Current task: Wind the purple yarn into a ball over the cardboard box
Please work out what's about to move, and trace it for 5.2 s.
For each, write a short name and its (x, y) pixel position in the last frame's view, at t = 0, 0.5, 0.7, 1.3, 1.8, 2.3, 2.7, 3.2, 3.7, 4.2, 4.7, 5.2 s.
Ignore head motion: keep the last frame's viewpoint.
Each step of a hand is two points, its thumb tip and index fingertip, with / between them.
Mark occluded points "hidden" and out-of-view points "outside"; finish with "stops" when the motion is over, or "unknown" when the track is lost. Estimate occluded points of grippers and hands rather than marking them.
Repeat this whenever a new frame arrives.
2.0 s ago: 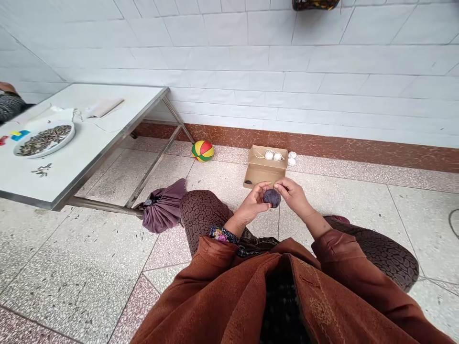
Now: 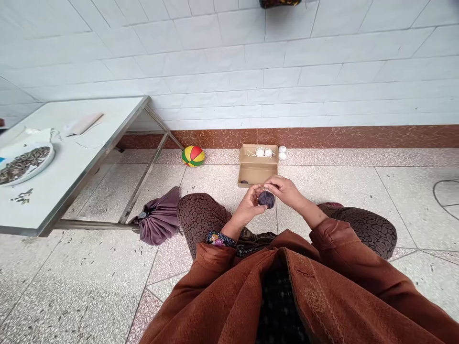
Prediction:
purple yarn ball: (267, 200) (258, 191) (260, 192) (267, 200) (263, 193) (265, 199) (261, 193) (270, 204) (260, 197) (263, 196) (266, 200) (259, 195)
left hand: (268, 206)/(263, 185) (263, 195)/(259, 183) (260, 193)/(260, 182) (269, 203)/(268, 188) (261, 197)/(261, 187) (269, 205)/(265, 192) (264, 201)/(259, 189) (269, 209)/(268, 197) (265, 204)/(258, 191) (266, 204)/(261, 190) (269, 206)/(264, 196) (264, 201)/(253, 190)
right hand: (265, 186)/(265, 191) (264, 200)/(268, 205) (265, 201)/(268, 205) (268, 195)/(270, 198) (270, 199)/(272, 204) (271, 195)/(273, 198) (266, 205)/(268, 209) (267, 190)/(268, 194) (265, 207)/(266, 210) (265, 204)/(267, 208) (266, 190)/(267, 194) (264, 208)/(265, 213)

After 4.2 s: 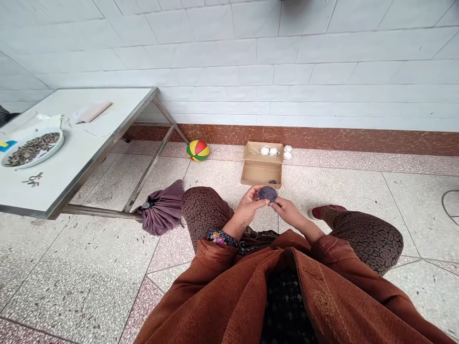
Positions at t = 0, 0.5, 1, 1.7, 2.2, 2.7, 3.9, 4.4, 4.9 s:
purple yarn ball: (268, 194) (270, 198) (263, 193) (265, 194) (267, 199) (256, 191) (266, 170) (247, 155) (254, 160)
left hand: (270, 202)/(265, 188) (273, 205)/(268, 194) (268, 200)/(258, 188) (267, 200)/(259, 190) (269, 208)/(263, 193) (261, 197)/(252, 187) (268, 177)/(262, 166) (246, 153)/(243, 153) (256, 161)/(255, 155)
right hand: (269, 203)/(270, 207) (271, 189)/(271, 192) (267, 207)/(268, 212) (265, 194)/(264, 199) (266, 186)/(266, 191) (261, 203)/(259, 206) (267, 160)/(268, 165) (256, 166)/(255, 170) (261, 162)/(259, 164)

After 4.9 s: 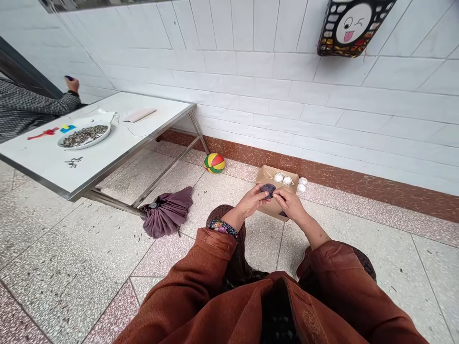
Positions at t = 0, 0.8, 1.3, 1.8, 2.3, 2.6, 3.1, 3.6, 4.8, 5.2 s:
purple yarn ball: (268, 191) (272, 194) (267, 194) (274, 194) (277, 203) (273, 194) (277, 204) (266, 195) (278, 204) (279, 204)
left hand: (269, 193)/(270, 186) (270, 196)/(271, 189) (272, 199)/(268, 193) (273, 195)/(271, 189) (279, 208)/(277, 199) (272, 196)/(272, 190) (277, 206)/(277, 197) (271, 197)/(267, 192) (277, 204)/(279, 195) (280, 205)/(279, 192)
right hand: (274, 195)/(271, 196) (274, 194)/(273, 198) (273, 197)/(270, 200) (275, 198)/(272, 200) (280, 193)/(278, 197) (273, 198)/(272, 201) (279, 193)/(278, 197) (274, 203)/(272, 206) (279, 194)/(276, 197) (281, 191)/(279, 195)

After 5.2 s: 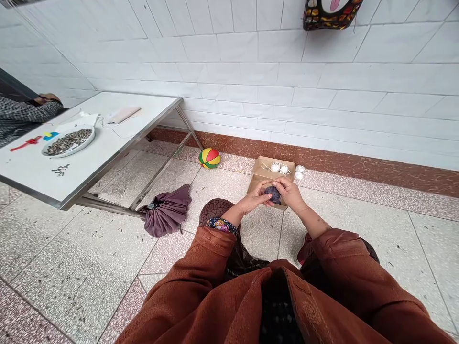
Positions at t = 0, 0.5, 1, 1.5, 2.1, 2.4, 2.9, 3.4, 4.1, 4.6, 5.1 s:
purple yarn ball: (273, 195) (272, 192) (273, 193) (260, 185) (272, 198) (267, 190) (265, 194) (263, 187) (262, 188) (267, 198) (260, 185)
left hand: (273, 196)/(272, 182) (275, 201)/(271, 186) (276, 203)/(275, 186) (265, 186)/(261, 181) (273, 198)/(272, 196) (266, 191)/(269, 183) (270, 200)/(266, 185) (263, 190)/(262, 182) (264, 193)/(263, 182) (270, 207)/(269, 188) (265, 192)/(260, 183)
right hand: (274, 182)/(273, 186) (274, 181)/(275, 186) (274, 180)/(276, 185) (264, 197)/(264, 200) (272, 186)/(271, 190) (271, 188)/(269, 191) (268, 192)/(268, 196) (267, 192)/(269, 196) (267, 191)/(268, 195) (267, 190)/(266, 194) (264, 196)/(265, 201)

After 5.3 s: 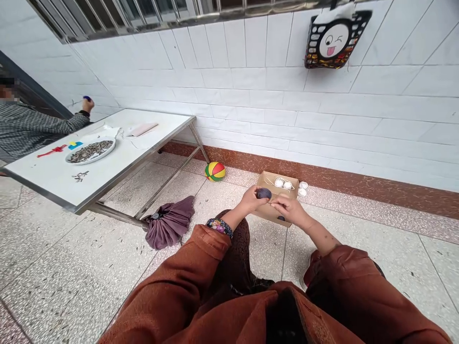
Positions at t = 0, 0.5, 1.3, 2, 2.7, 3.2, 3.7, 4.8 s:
purple yarn ball: (263, 194) (279, 203) (268, 195) (279, 203) (278, 208) (268, 198) (272, 199) (267, 199)
left hand: (270, 203)/(265, 193) (279, 208)/(281, 188) (274, 202)/(271, 190) (278, 209)/(280, 188) (278, 218)/(280, 190) (272, 207)/(271, 193) (275, 208)/(275, 193) (271, 207)/(269, 194)
right hand: (271, 205)/(269, 208) (279, 190)/(280, 194) (277, 201)/(278, 202) (280, 193)/(282, 195) (281, 195)/(282, 198) (274, 207)/(274, 210) (277, 200)/(279, 206) (273, 208)/(272, 210)

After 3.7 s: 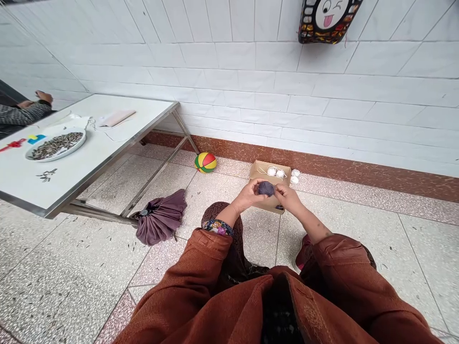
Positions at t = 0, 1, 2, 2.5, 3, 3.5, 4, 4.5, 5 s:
purple yarn ball: (265, 189) (260, 189) (262, 191) (266, 189) (265, 192) (267, 189) (268, 196) (263, 185) (272, 198)
right hand: (270, 190)/(273, 195) (266, 199)/(265, 200) (268, 195)/(268, 199) (271, 191)/(272, 194) (270, 191)/(269, 194) (269, 191)/(268, 196) (272, 188)/(271, 192) (266, 194)/(267, 198) (273, 185)/(273, 189)

